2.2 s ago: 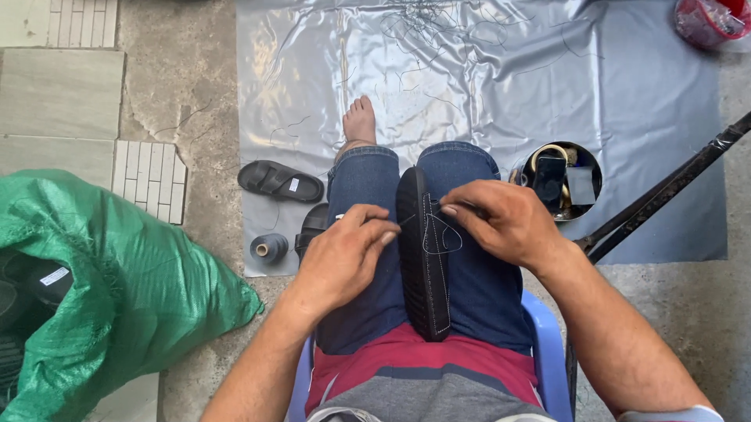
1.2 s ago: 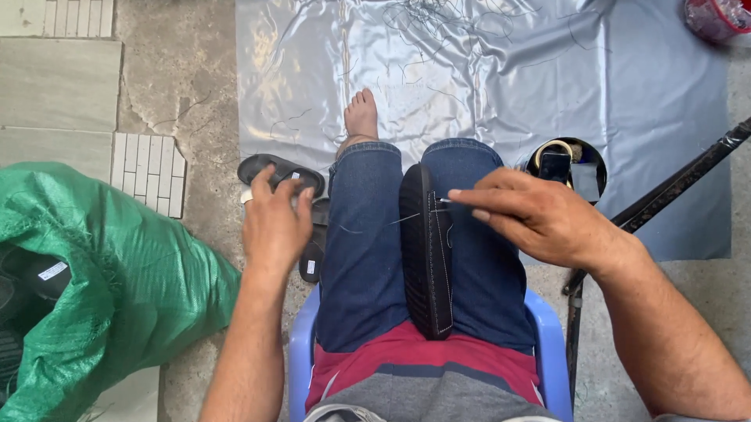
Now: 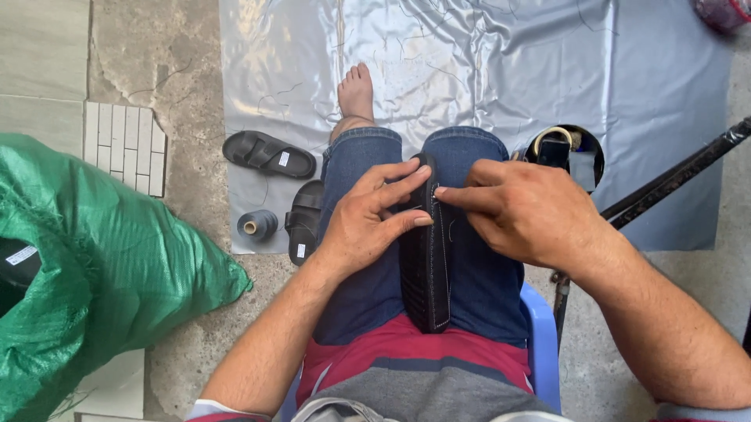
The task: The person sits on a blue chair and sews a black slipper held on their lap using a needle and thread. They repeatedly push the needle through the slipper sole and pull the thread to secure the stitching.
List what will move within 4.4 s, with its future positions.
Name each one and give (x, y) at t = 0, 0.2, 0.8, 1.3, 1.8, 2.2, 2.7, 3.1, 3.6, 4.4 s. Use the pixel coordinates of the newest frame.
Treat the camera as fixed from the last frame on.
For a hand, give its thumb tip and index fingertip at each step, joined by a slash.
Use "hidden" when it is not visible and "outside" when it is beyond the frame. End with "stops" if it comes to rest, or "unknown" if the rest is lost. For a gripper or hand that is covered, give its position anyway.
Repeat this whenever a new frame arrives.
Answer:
stitching awl needle: (440, 196) (437, 197) (440, 196) (435, 198) (443, 199) (446, 197) (492, 181) (493, 172) (514, 183) (508, 179)
small whitish thread bobbin: hidden hidden (355, 231) hidden hidden hidden hidden hidden (400, 202) (395, 200)
grey sewing thread: hidden hidden (413, 209) (416, 208) (431, 206) (442, 204) (455, 202) (465, 195) (460, 177) (453, 173)
left hand: (425, 220)/(426, 173) (425, 221)/(423, 172) (384, 227)/(390, 217) (401, 210)/(408, 190) (399, 210)/(440, 181) (423, 217)/(445, 177) (443, 233)/(443, 181) (449, 207)/(452, 184) (438, 192)/(442, 185) (434, 189)/(436, 184)
right hand: (471, 208)/(439, 192) (463, 202)/(437, 195) (458, 206)/(443, 196) (450, 209)/(439, 198) (466, 212)/(441, 202) (487, 215)/(446, 190) (533, 204)/(485, 179) (535, 197)/(489, 168) (476, 199)/(469, 152) (470, 181)/(462, 143)

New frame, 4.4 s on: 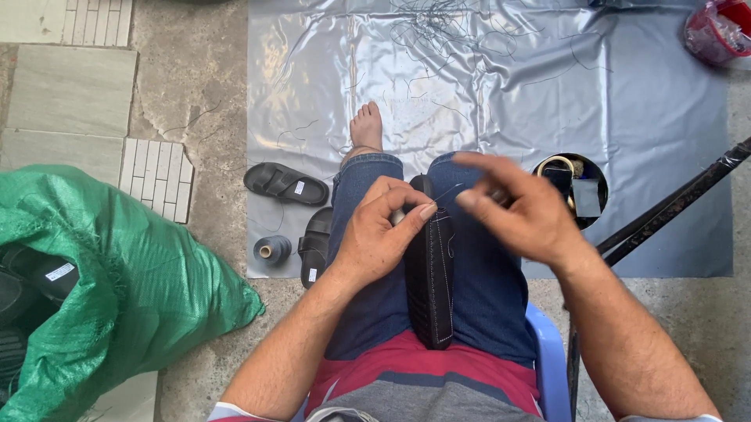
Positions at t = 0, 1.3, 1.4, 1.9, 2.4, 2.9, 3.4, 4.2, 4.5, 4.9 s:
black slipper with stitched sole: (429, 263) (430, 264) (429, 263) (429, 267) (428, 246) (476, 245) (438, 244) (426, 249) (427, 247) (434, 243)
stitching awl needle: (498, 197) (466, 206) (462, 205) (467, 212) (464, 252) (511, 261) (560, 230) (442, 221) (446, 218) (457, 213)
small whitish thread bobbin: (397, 217) (381, 226) (376, 249) (382, 252) (386, 254) (311, 253) (252, 253) hidden hidden hidden
grey sewing thread: (448, 192) (415, 229) (418, 223) hidden hidden hidden (379, 226) hidden hidden hidden
left hand: (431, 206)/(433, 202) (400, 256)/(419, 263) (354, 304)/(377, 314) (400, 239)/(412, 216) (432, 263)/(419, 213) (478, 271)/(468, 228) (264, 245)/(262, 239) (422, 241)/(425, 201) (427, 237)/(425, 191) (444, 229)/(440, 182)
right hand: (464, 199)/(455, 166) (443, 201)/(438, 196) (437, 200)/(433, 194) (440, 208)/(439, 204) (446, 246)/(452, 210) (487, 258)/(495, 231) (539, 240)/(549, 206) (480, 231)/(442, 215) (479, 231)/(445, 213) (483, 224)/(459, 212)

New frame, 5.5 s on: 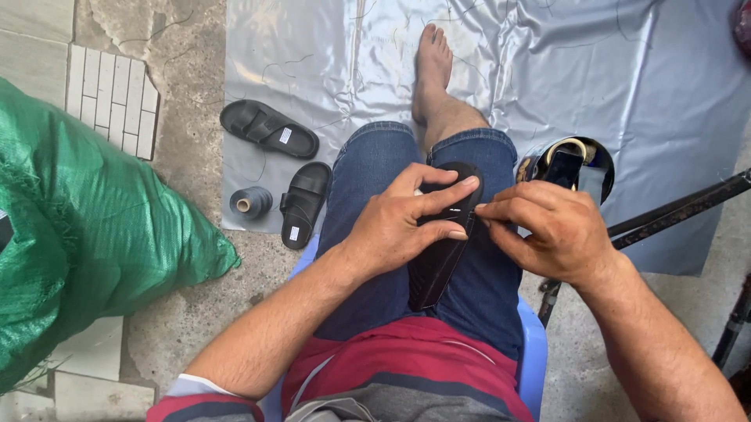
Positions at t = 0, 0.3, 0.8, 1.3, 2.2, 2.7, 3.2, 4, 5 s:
stitching awl needle: (473, 211) (475, 214) (471, 219) (468, 218) (477, 233) (509, 234) (476, 224) (481, 211) (464, 215)
small whitish thread bobbin: (420, 193) (409, 211) (387, 246) (402, 239) (425, 227) (405, 226) (359, 216) hidden hidden
grey sewing thread: hidden (450, 216) (444, 236) hidden hidden (463, 233) (462, 235) hidden (473, 236)
left hand: (465, 232)/(472, 177) (430, 218)/(437, 206) (416, 264)/(423, 260) (442, 230)/(479, 189) (460, 228)/(464, 218) (435, 245)/(447, 245) (410, 237)/(419, 219) (420, 228)/(447, 203) (436, 240)/(447, 189)
right hand: (487, 218)/(481, 212) (489, 222)/(483, 210) (486, 236)/(474, 215) (487, 234)/(469, 216) (464, 241)/(456, 244) (478, 238)/(473, 238) (477, 224)/(473, 216) (477, 215)/(469, 195) (501, 220)/(463, 207)

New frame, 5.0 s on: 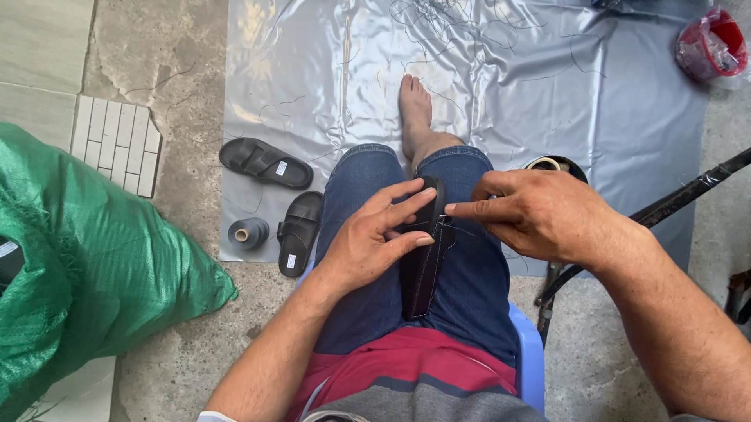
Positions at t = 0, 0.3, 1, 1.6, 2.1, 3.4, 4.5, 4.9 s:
black slipper with stitched sole: (422, 247) (427, 248) (421, 242) (434, 242) (432, 243) (443, 254) (436, 248) (434, 253)
stitching awl needle: (448, 217) (454, 218) (447, 219) (455, 217) (452, 217) (460, 235) (522, 166) (478, 211)
small whitish thread bobbin: hidden hidden hidden (360, 245) hidden (406, 232) (294, 207) (258, 199)
grey sewing thread: (460, 232) (460, 232) (460, 232) (417, 231) (428, 214) (448, 226) (460, 206) (448, 210)
left hand: (426, 241)/(431, 194) (435, 239)/(441, 197) (430, 245)/(437, 204) (391, 247)/(394, 245) (419, 225)/(412, 196) (435, 246)/(447, 239) (413, 223)/(428, 200) (320, 202)/(318, 184)
right hand: (481, 219)/(446, 210) (484, 229)/(460, 211) (463, 219)/(457, 215) (473, 225)/(459, 209) (471, 229)/(456, 211) (459, 241)/(463, 234) (497, 165)/(493, 178) (497, 239)/(476, 202)

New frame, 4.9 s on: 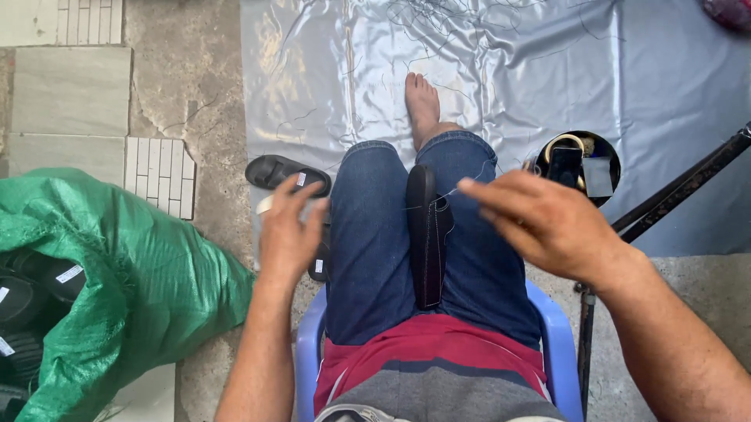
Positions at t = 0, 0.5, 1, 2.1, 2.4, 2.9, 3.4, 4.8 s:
stitching awl needle: (466, 191) (442, 207) (450, 205) (447, 208) (441, 208) (440, 209) (480, 205) (449, 279)
small whitish thread bobbin: (266, 205) (327, 200) (398, 193) (372, 241) (391, 232) hidden hidden hidden
grey sewing thread: (444, 196) (460, 188) (460, 188) (417, 219) (427, 214) (450, 182) (464, 205) (407, 220)
left hand: (322, 202)/(321, 186) (421, 225)/(424, 179) (433, 222)/(438, 181) (398, 238)/(399, 230) (418, 232)/(424, 223) (405, 220)/(439, 184) (447, 224)/(449, 192) (376, 241)/(392, 253)
right hand: (490, 217)/(461, 182) (475, 219)/(441, 203) (479, 219)/(451, 201) (460, 219)/(454, 209) (451, 217)/(443, 206) (467, 231)/(443, 210) (529, 235)/(480, 200) (438, 282)/(440, 282)

